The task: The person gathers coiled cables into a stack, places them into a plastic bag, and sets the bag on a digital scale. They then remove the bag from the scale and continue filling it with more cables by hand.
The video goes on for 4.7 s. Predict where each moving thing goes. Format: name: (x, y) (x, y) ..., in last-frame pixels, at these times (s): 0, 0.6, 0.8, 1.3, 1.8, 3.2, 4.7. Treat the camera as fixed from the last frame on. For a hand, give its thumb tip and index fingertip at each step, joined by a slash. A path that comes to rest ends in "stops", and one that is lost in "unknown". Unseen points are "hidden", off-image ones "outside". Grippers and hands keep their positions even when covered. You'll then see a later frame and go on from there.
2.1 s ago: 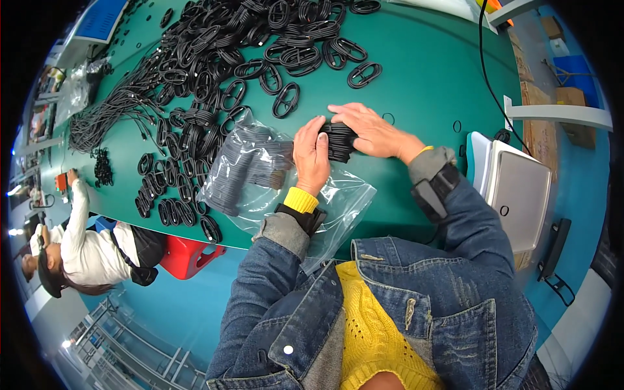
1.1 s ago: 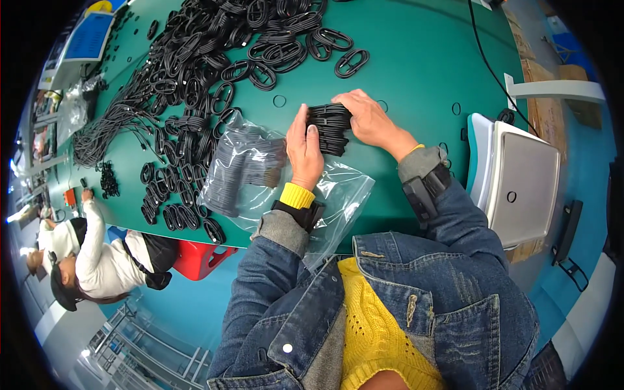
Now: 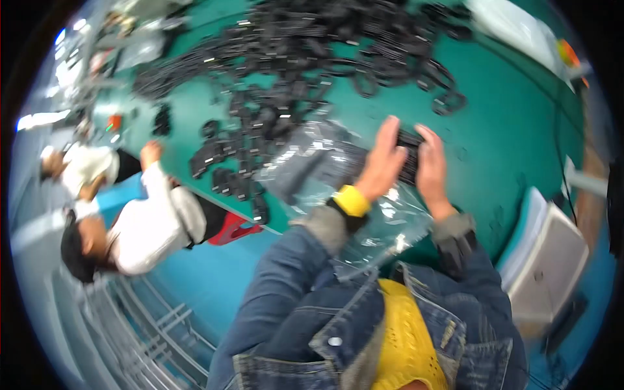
clear plastic bag of cables: (341, 193) (341, 193) (341, 193) (341, 193) (344, 186) (340, 191) (349, 183)
stack of coiled black cables: (409, 158) (410, 166) (414, 164) (412, 159) (407, 158) (362, 221) (315, 199)
left hand: (396, 157)/(387, 125) (408, 153)/(411, 137) (415, 154)/(416, 132) (413, 159)/(405, 133) (384, 264)/(381, 240) (369, 271)/(369, 272) (358, 275)/(350, 274)
right hand: (417, 145)/(410, 130) (403, 184)/(417, 134) (402, 181)/(422, 136) (407, 174)/(416, 136) (404, 177)/(421, 141) (360, 234)/(371, 206) (317, 219)/(330, 209)

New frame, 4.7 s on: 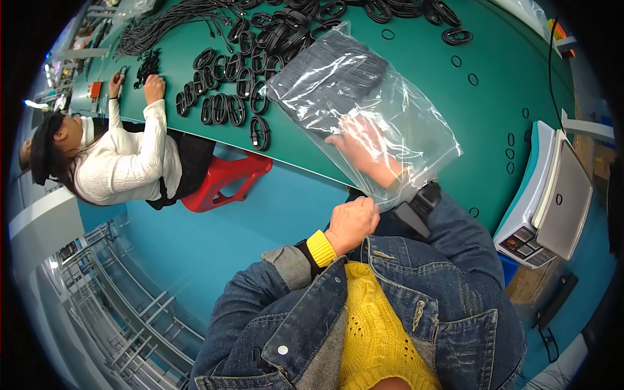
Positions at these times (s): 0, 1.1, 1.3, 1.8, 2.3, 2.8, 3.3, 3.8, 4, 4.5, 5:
left hand: (375, 211)/(365, 211) (376, 222)/(366, 225) (376, 222)/(366, 226) (377, 225)/(364, 227) (375, 226)/(363, 229) (385, 215)/(372, 221) (386, 205)/(384, 219) (387, 206)/(386, 219) (389, 206)/(386, 220) (388, 207)/(383, 221) (361, 121)/(361, 97)
right hand: (329, 142)/(343, 132) (364, 102)/(385, 76) (363, 97)/(386, 61) (360, 96)/(390, 71) (378, 81)/(388, 66) (380, 103)/(384, 96) (362, 119)/(361, 111) (351, 141)/(355, 127) (340, 140)/(348, 130) (340, 143)/(346, 133) (394, 181)/(389, 163)

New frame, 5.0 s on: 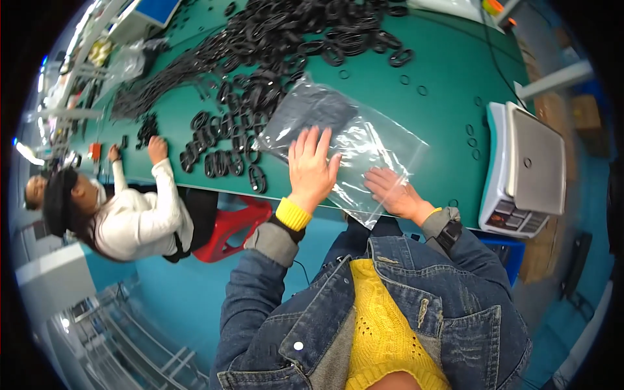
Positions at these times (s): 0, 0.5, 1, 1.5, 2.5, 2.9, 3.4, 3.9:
clear plastic bag of cables: (339, 146) (335, 151) (323, 158) stops
stack of coiled black cables: hidden hidden hidden (372, 97) (375, 111) (378, 115) (378, 119) (380, 113)
coiled black cable: (401, 58) (401, 58) (390, 70) hidden hidden hidden hidden hidden
coiled black cable: (377, 43) (377, 43) (377, 43) (377, 43) (377, 43) (377, 43) (377, 51) (374, 86)
left hand: (334, 153)/(330, 135) (338, 139)/(340, 114) (369, 77)/(360, 71) (357, 81)/(355, 83) (360, 100)/(361, 92) (364, 103)/(364, 95) (366, 109)/(367, 100) (366, 104)/(358, 85)
right hand: (376, 197)/(368, 183) (421, 90)/(419, 90) (394, 72)/(398, 59) (394, 53)/(401, 44) (344, 55)/(347, 47) (396, 112)/(388, 108) (383, 56)/(378, 42) (386, 98)/(381, 89)

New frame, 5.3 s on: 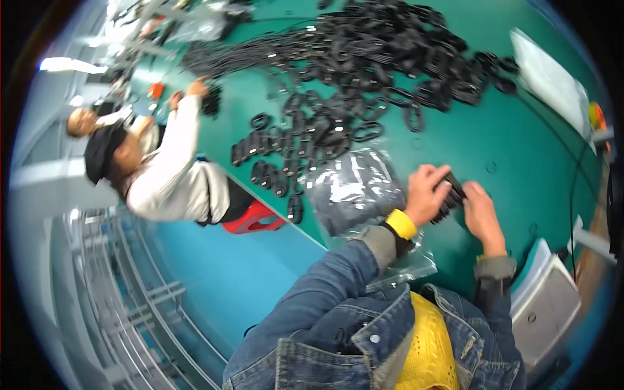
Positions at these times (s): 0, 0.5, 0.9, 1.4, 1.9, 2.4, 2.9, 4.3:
left hand: (443, 184)/(443, 168) (444, 183)/(442, 167) (437, 182)/(433, 164) (435, 184)/(435, 169) (442, 187)/(444, 173) (440, 188)/(435, 174) (434, 189)/(436, 180) (434, 183)/(435, 169)
right hand: (465, 201)/(463, 189) (454, 191)/(463, 180) (447, 186)/(448, 177) (448, 193)/(451, 179) (455, 191)/(458, 176) (446, 200)/(449, 184) (444, 200)/(450, 185) (441, 206)/(466, 169)

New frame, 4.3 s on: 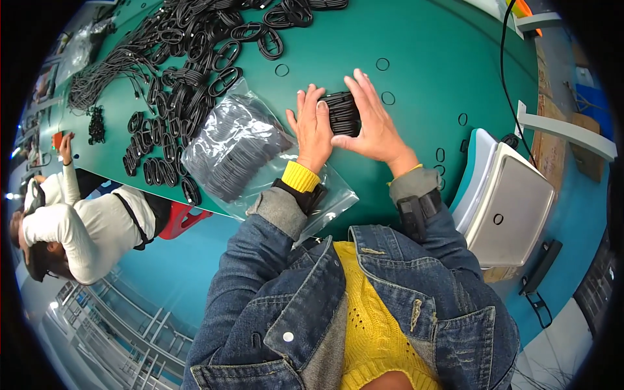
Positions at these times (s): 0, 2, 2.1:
clear plastic bag of cables: (261, 164) (269, 173) (271, 172)
stack of coiled black cables: (341, 114) (321, 230) (323, 226)
left hand: (322, 105)/(321, 91) (317, 226)/(319, 224) (318, 227)/(320, 224)
right hand: (336, 127)/(353, 77) (323, 225)/(322, 210) (323, 220)/(324, 203)

